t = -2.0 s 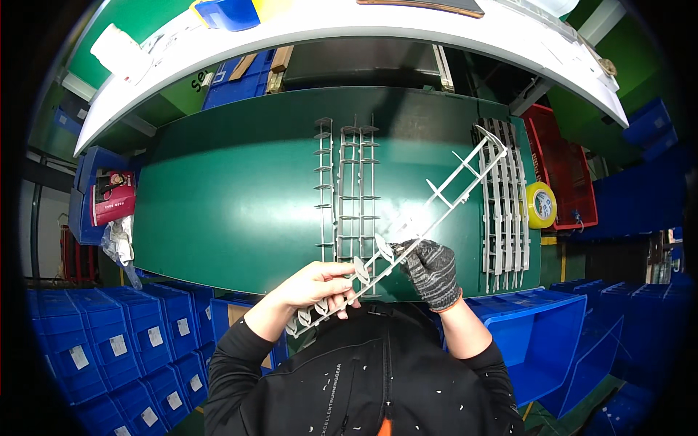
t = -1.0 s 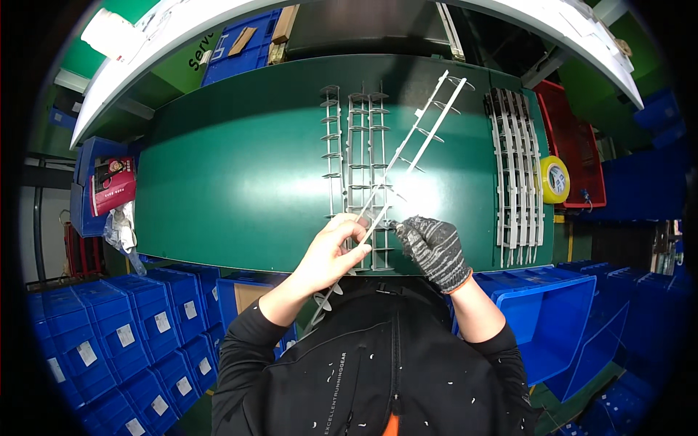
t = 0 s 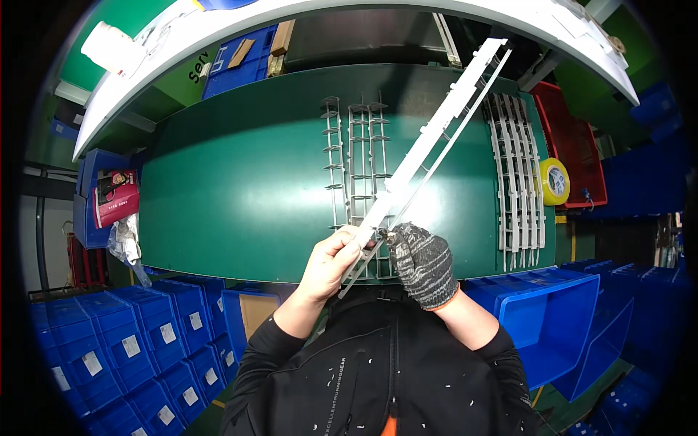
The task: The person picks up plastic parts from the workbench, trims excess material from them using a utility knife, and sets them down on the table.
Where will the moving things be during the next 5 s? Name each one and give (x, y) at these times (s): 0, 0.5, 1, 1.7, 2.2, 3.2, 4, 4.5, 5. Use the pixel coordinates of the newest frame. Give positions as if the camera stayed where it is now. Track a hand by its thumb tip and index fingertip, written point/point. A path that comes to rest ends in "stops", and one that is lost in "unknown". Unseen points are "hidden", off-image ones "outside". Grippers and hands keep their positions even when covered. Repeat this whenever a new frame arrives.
grey ribbed plastic part: (420, 163) (406, 170) (407, 205) (335, 192) (298, 192) (294, 185) stops
grey ribbed plastic part: (378, 174) (378, 174) (378, 174) (378, 174) (379, 184) (195, 252) (302, 284) stops
small utility knife: (385, 233) (381, 245) (401, 222) (338, 245) (383, 193) (391, 211) (342, 249) (341, 245) (354, 227)
left hand: (359, 246)/(363, 253) (358, 252)/(362, 260) (341, 259)/(348, 270) (295, 238)/(320, 235) (281, 239)/(291, 234) (105, 178)/(123, 158) (331, 229)/(337, 238) stops
right hand: (395, 247)/(390, 239) (388, 259)/(384, 253) (388, 235)/(382, 238) (338, 262)/(341, 258) (382, 203)/(392, 194) (381, 217)/(369, 222) (346, 259)/(347, 254) (345, 258)/(344, 248) (351, 244)/(352, 238)

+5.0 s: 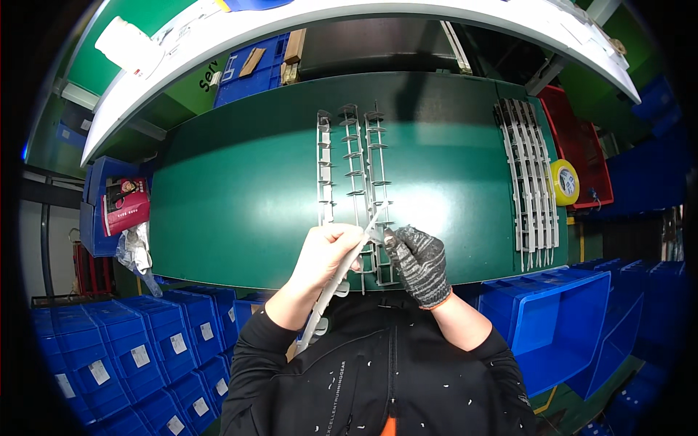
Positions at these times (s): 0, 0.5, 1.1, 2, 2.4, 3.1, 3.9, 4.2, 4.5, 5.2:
grey ribbed plastic part: (330, 289) (352, 218) (310, 223) (345, 239) (349, 240) (348, 242) (360, 244) (363, 242) (360, 241) (445, 193)
small utility knife: (384, 231) (377, 230) (444, 197) (387, 245) (376, 241) (386, 238) (395, 228) (399, 219) (411, 242) (549, 167)
left hand: (360, 230)/(366, 238) (357, 237)/(355, 235) (160, 256)/(179, 272) (347, 214)/(366, 228) (345, 210)/(362, 216) (345, 218)/(365, 229) (360, 224)/(357, 242) (367, 227)/(359, 245) (367, 229)/(355, 242) (345, 257)/(341, 267)
right hand: (382, 247)/(382, 242) (377, 237)/(377, 240) (423, 195)/(414, 196) (394, 248)/(399, 241) (382, 252)/(389, 247) (391, 249)/(396, 245) (406, 237)/(399, 239) (402, 232)/(403, 228) (411, 243)/(401, 260) (526, 163)/(523, 156)

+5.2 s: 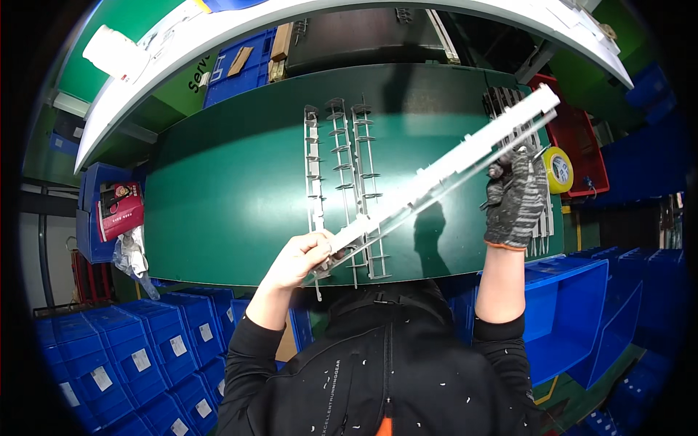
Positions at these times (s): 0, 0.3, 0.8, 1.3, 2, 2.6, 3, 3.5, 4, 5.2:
grey ribbed plastic part: (314, 191) (314, 191) (314, 191) (314, 191) (309, 192) (403, 199) (415, 203) (427, 193) (437, 175) hidden
grey ribbed plastic part: (431, 183) (400, 160) (404, 164) (403, 163) (420, 191) (422, 203) (426, 207) (429, 194) (434, 179) hidden
small utility knife: (539, 154) (389, 213) (382, 223) (396, 232) (429, 212) (439, 224) (444, 226) (440, 224) (448, 224) (412, 250)
left hand: (333, 251)/(331, 262) (331, 232)/(335, 256) (353, 228)/(362, 239) (370, 232)/(367, 237) (305, 243)/(302, 233) (392, 224)/(394, 212) (400, 229)/(402, 217) (420, 241)/(419, 228) (431, 204)/(419, 189) (343, 204)/(329, 196)
right hand: (515, 150)/(511, 143) (399, 221)/(396, 219) (389, 237)/(388, 232) (394, 243)/(389, 254) (424, 225)/(429, 214) (428, 240)/(423, 225) (433, 245)/(427, 233) (435, 237)/(444, 220) (433, 244)/(448, 223) (416, 260)/(412, 263)

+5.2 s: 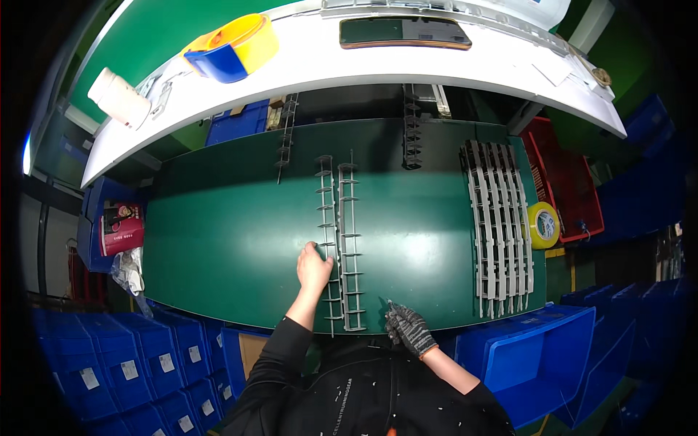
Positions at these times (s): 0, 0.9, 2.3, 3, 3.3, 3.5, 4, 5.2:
grey ribbed plastic part: (328, 240) (331, 306) (329, 307) (361, 303) (380, 285) (385, 281) (376, 277) (356, 266)
small utility knife: (388, 305) (389, 253) (354, 309) (371, 298) (379, 293) (384, 290) (376, 289) (370, 273)
left hand: (327, 257)/(314, 247) (296, 331)/(298, 326) (323, 314)/(338, 299) (314, 310)/(343, 300) (318, 316)/(330, 316) (320, 317)/(334, 312) (323, 315)/(337, 316) (341, 308)/(339, 297)
right hand: (391, 314)/(387, 317) (364, 266)/(365, 269) (362, 317)/(368, 310) (412, 271)/(397, 268) (443, 256)/(417, 258) (387, 295)/(382, 290) (376, 297)/(371, 295) (362, 282)/(361, 281)

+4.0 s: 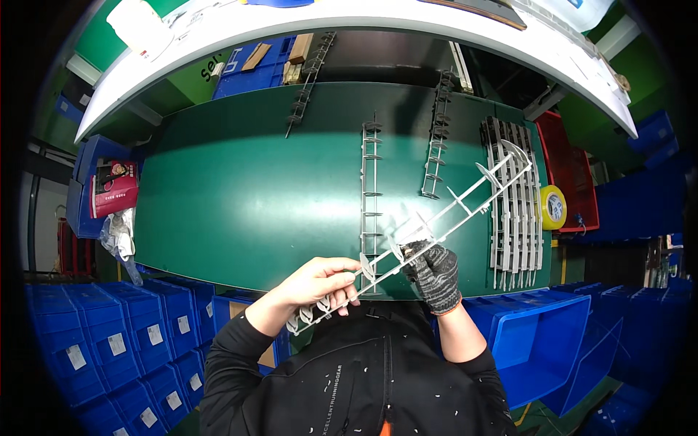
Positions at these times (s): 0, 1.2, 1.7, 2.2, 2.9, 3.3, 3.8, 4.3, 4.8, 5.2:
grey ribbed plastic part: (412, 234) (390, 223) (402, 193) (421, 184) (409, 212) (376, 203) (332, 198) (337, 202) stops
grey ribbed plastic part: (371, 204) (371, 204) (371, 204) (371, 204) (371, 204) (371, 204) (372, 204) (360, 207) (240, 247) (316, 290)
small utility knife: (410, 247) (404, 230) (380, 249) (394, 273) (411, 199) (372, 257) (376, 227) (369, 236) (361, 249) (352, 262)
left hand: (350, 275)/(364, 276) (368, 268)/(368, 256) (344, 251)/(350, 255) (355, 250)/(355, 252) (362, 266)/(370, 249) (335, 245)/(348, 242) (311, 244)/(317, 237) (290, 203)/(292, 195) (141, 172)/(153, 162) (341, 233)/(347, 240)
right hand: (410, 256)/(403, 254) (396, 240)/(394, 239) (385, 257)/(382, 251) (399, 272)/(390, 295) (401, 212)/(396, 214) (372, 267)/(374, 267) (365, 238)/(377, 228) (374, 258)/(375, 249) (385, 261)/(382, 246) (359, 271)/(361, 263)

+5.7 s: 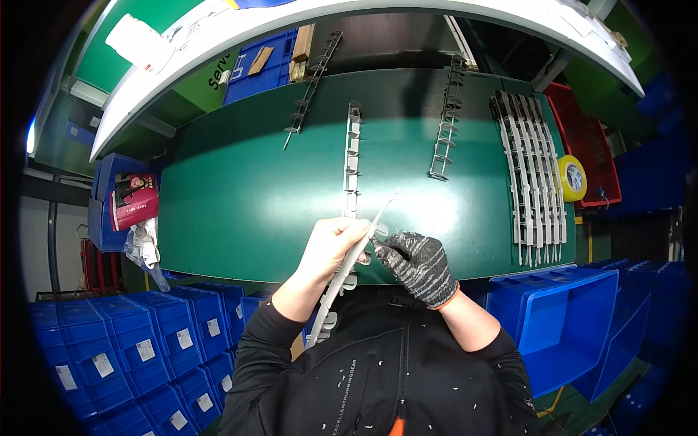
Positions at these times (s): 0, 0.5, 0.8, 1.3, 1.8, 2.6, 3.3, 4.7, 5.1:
grey ribbed plastic part: (338, 280) (332, 283) (331, 282) (332, 280) (338, 281) (193, 235) (384, 226) (337, 220) (338, 224)
small utility knife: (376, 242) (390, 239) (381, 245) (379, 249) (389, 237) (395, 220) (482, 171) (380, 229) (386, 221)
left hand: (366, 223)/(374, 232) (369, 227)/(378, 235) (369, 228)/(378, 235) (370, 228)/(379, 233) (372, 227)/(381, 233) (85, 240)/(106, 262) (261, 258)/(280, 261) (351, 210)/(367, 221) (353, 211)/(367, 220)
right hand: (382, 254)/(383, 247) (398, 252)/(396, 248) (383, 258)/(381, 249) (381, 260)/(376, 247) (387, 250)/(386, 242) (396, 225)/(396, 220) (450, 186)/(449, 178) (388, 242)/(392, 233) (395, 235)/(397, 228)

